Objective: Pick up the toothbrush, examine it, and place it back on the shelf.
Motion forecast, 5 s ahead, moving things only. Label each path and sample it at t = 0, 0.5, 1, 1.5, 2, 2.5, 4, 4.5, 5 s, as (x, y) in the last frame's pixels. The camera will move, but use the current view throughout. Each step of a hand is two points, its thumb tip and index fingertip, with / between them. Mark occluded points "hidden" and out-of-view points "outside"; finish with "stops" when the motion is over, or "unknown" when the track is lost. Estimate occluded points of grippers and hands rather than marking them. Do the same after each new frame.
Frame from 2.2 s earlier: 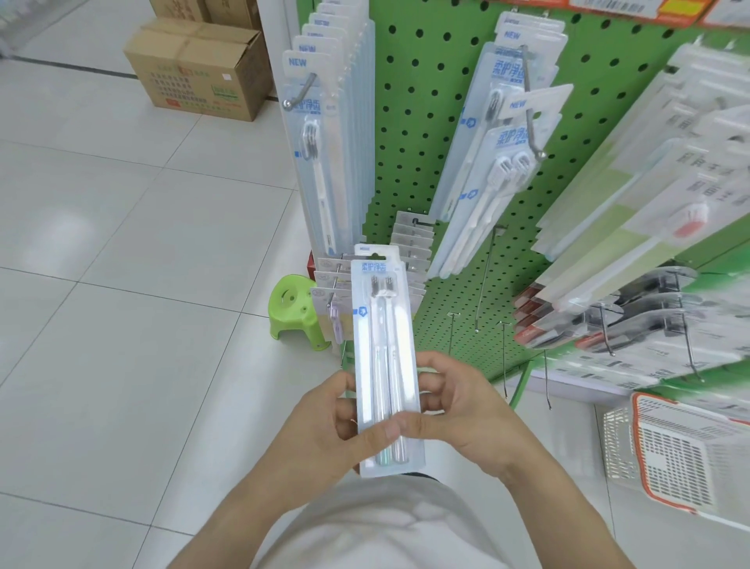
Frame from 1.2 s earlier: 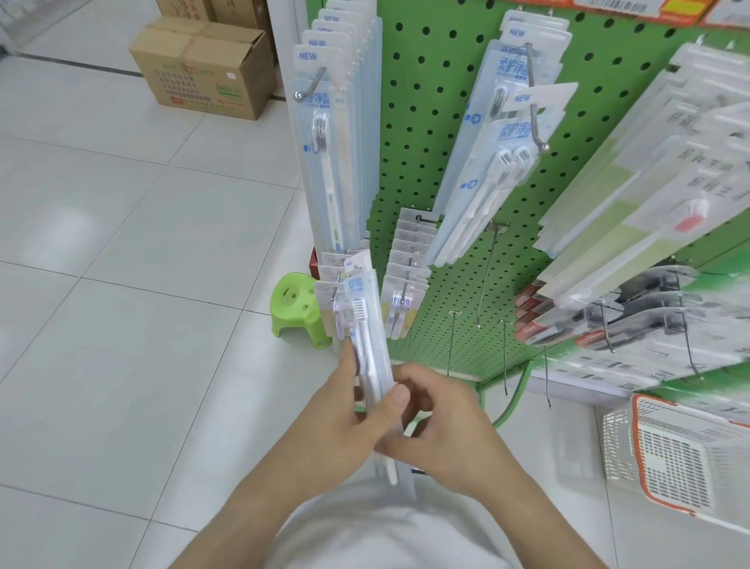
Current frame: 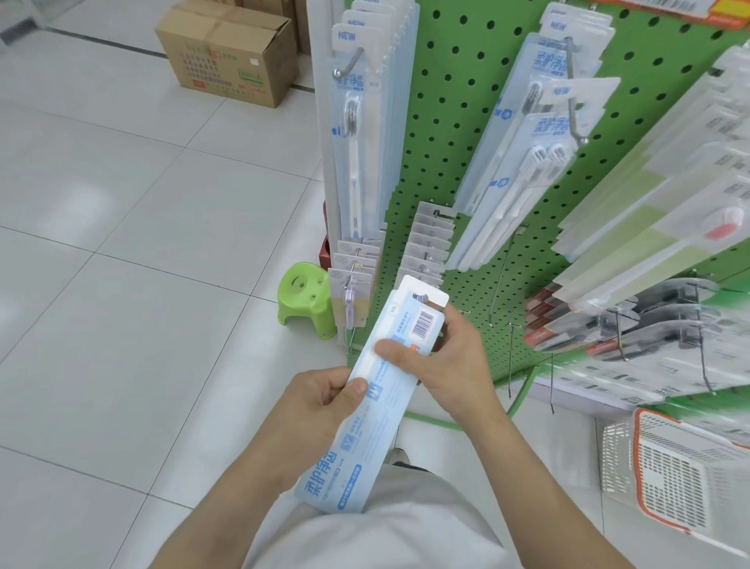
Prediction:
blue twin toothbrush pack: (377, 393) (384, 386) (380, 398) (345, 411) (354, 414) (380, 369) (507, 277) (510, 245) (527, 215)
left hand: (364, 379)/(382, 400) (352, 407)/(337, 414) (342, 441)/(316, 425) (360, 363)/(353, 377) (359, 402)/(355, 399) (389, 397)/(377, 340) (487, 295)/(464, 327) (475, 280)/(485, 280) (536, 92)/(564, 13)
right hand: (379, 345)/(403, 314) (441, 313)/(453, 306) (428, 331)/(443, 319) (382, 357)/(393, 341) (403, 350)/(407, 342) (420, 351)/(401, 328) (536, 227)/(575, 177) (550, 194)/(641, 117) (537, 183)/(625, 107)

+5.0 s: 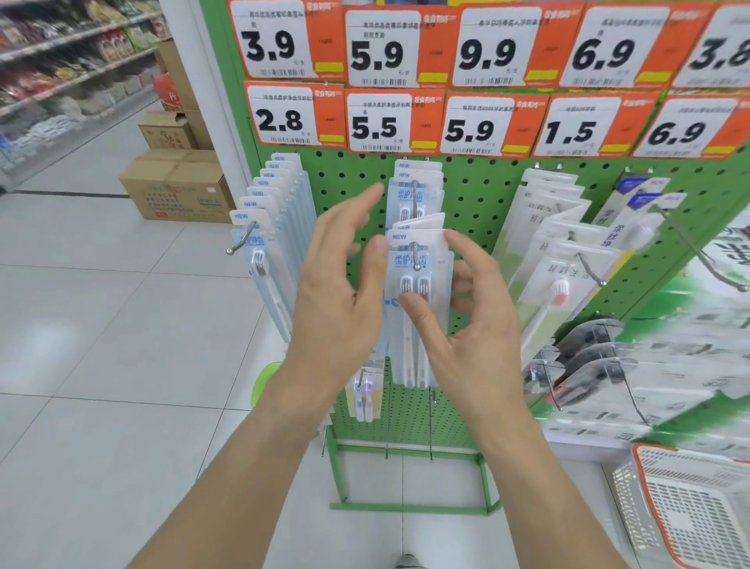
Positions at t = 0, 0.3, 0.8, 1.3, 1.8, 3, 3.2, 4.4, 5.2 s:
blue twin toothbrush pack: (416, 311) (414, 300) (415, 310) (407, 304) (412, 303) (410, 293) stops
blue twin toothbrush pack: (416, 213) (416, 213) (416, 213) (421, 209) (470, 229) (387, 498) (383, 503) (381, 503) (374, 487)
left hand: (378, 237)/(381, 189) (407, 220)/(420, 192) (407, 215)/(423, 215) (412, 209)/(425, 215) (410, 211)/(420, 215) (361, 389)/(376, 382) (356, 390)/(366, 387) (344, 422)/(355, 405) (335, 471)/(348, 470)
right hand: (405, 292)/(447, 233) (449, 259)/(463, 233) (447, 158)/(429, 154) (436, 191)/(430, 179) (512, 153)/(512, 122) (393, 391)/(390, 371) (378, 390)/(380, 373) (378, 444)/(378, 377) (371, 456)/(366, 451)

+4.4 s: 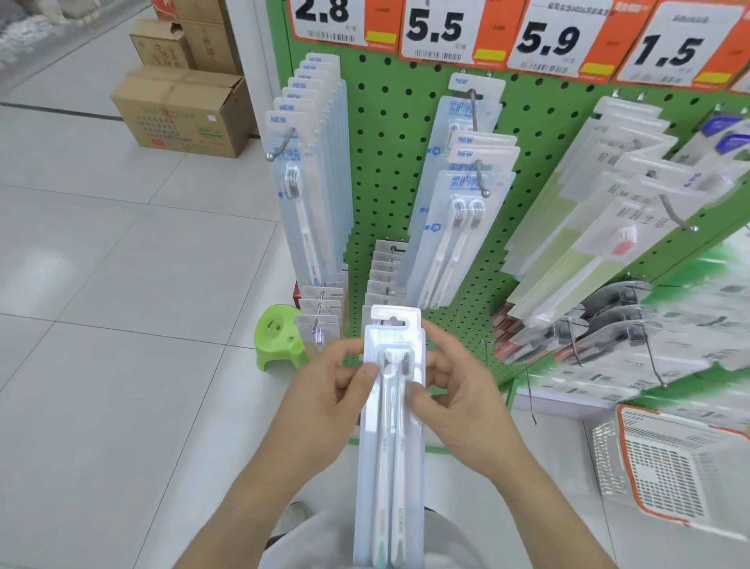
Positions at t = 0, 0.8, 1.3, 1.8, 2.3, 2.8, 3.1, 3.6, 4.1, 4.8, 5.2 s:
blue twin toothbrush pack: (391, 440) (384, 426) (391, 401) (391, 409) (389, 392) (354, 398) (360, 388) (364, 405) (369, 420) (356, 457) (358, 454)
left hand: (373, 361)/(387, 345) (360, 407)/(373, 407) (365, 422)/(379, 436) (363, 445)/(375, 452) (383, 453)/(368, 388) (345, 467)/(368, 424) (351, 458)/(354, 425) (369, 478)/(359, 431) (362, 489)/(356, 452) (361, 403)/(335, 348) (392, 416)/(331, 330)
right hand: (405, 384)/(410, 319) (400, 395)/(391, 390) (407, 394)/(402, 380) (409, 395)/(405, 378) (392, 407)/(399, 397) (375, 420)/(385, 358) (378, 410)/(387, 360) (361, 420)/(388, 382) (385, 330)/(408, 341) (362, 356)/(368, 375) (355, 382)/(382, 384)

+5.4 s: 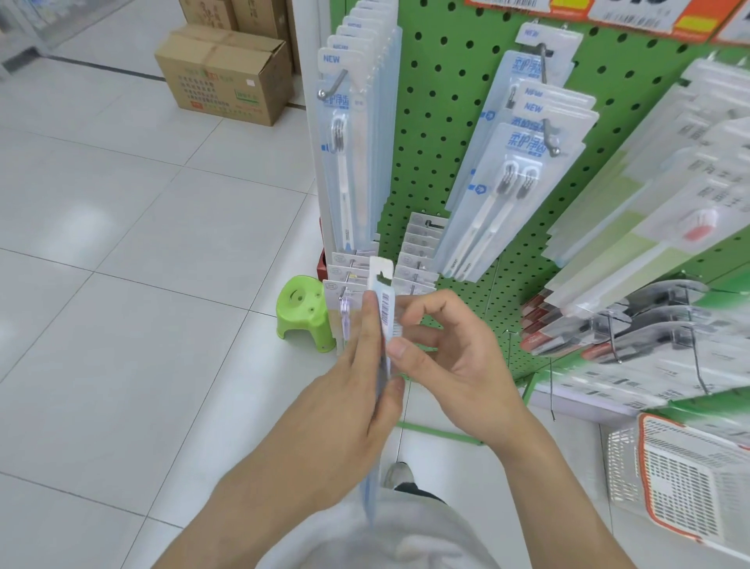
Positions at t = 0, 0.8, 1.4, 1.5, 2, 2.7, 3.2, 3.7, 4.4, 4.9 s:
blue twin toothbrush pack: (380, 381) (461, 295) (498, 261) (500, 254) (518, 212) (516, 214) (515, 216) (513, 205) (508, 189) (508, 189)
blue twin toothbrush pack: (499, 101) (499, 101) (499, 101) (499, 101) (499, 101) (494, 100) (540, 149) (581, 113) (487, 320) (393, 392)
left hand: (406, 371)/(374, 280) (445, 273)/(458, 201) (485, 236)/(494, 151) (483, 226)/(483, 142) (521, 156)/(560, 98) (525, 146)/(558, 91) (525, 144)/(557, 87) (528, 130)/(560, 76) (503, 217)/(520, 152) (387, 292)/(405, 296)
right hand: (390, 345)/(405, 331) (476, 270)/(535, 196) (522, 220)/(582, 152) (522, 217)/(584, 150) (566, 176)/(616, 106) (567, 55)/(559, 36) (607, 49)/(574, 28) outside (601, 180)/(597, 145) (428, 299)/(426, 279)

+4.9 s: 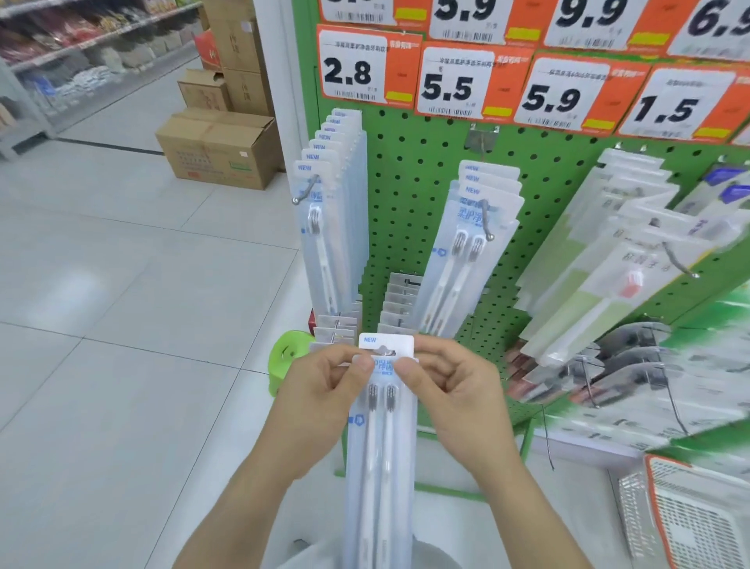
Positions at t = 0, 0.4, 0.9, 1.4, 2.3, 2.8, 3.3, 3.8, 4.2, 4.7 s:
blue twin toothbrush pack: (382, 452) (379, 459) (371, 456) (368, 447) (382, 464) (383, 464) (382, 463) (369, 461) (378, 442) (381, 448)
left hand: (365, 356)/(382, 358) (362, 361)/(370, 349) (343, 387)/(360, 379) (351, 428)/(360, 407) (373, 446)/(381, 448) (373, 467)/(380, 468) (370, 476)/(371, 488) (358, 488)/(370, 475) (365, 487)/(370, 475) (362, 492)/(373, 518)
right hand: (401, 362)/(399, 342) (398, 386)/(395, 361) (385, 426)/(381, 411) (381, 426)/(381, 415) (382, 366)/(371, 372) (407, 375)/(378, 382) (385, 419)/(373, 406) (367, 467)/(365, 420) (377, 458)/(378, 423) (377, 448)/(382, 423)

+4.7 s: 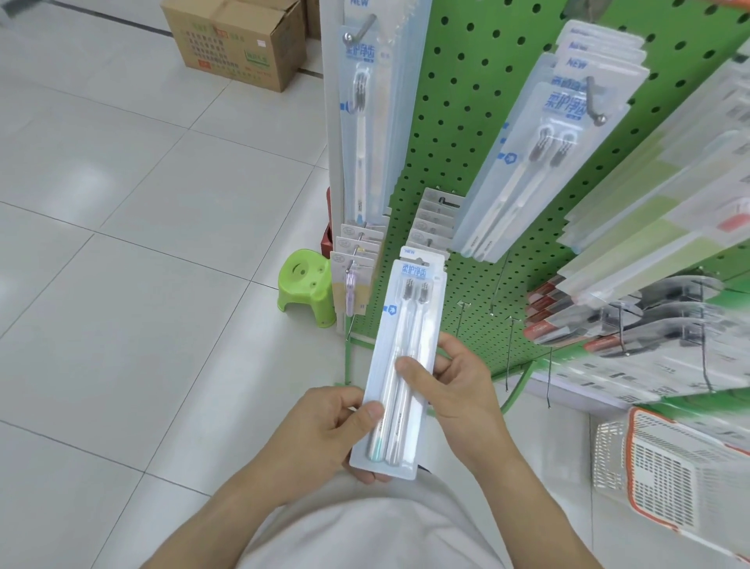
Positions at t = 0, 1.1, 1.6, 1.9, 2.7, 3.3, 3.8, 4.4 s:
blue twin toothbrush pack: (401, 364) (401, 350) (389, 336) (392, 335) (410, 336) (400, 370) (403, 370) (442, 358)
left hand: (377, 401)/(385, 426) (384, 425)/(395, 396) (379, 415)/(392, 387) (391, 439)/(392, 383) (388, 435)/(406, 393) (380, 371)/(379, 372) (393, 372)/(409, 343) (431, 331)/(445, 315)
right hand: (397, 363)/(403, 340) (394, 393)/(397, 349) (392, 428)/(386, 359) (390, 427)/(386, 366) (419, 426)/(404, 378) (416, 407)/(410, 429) (420, 366)/(416, 354) (459, 336)/(449, 316)

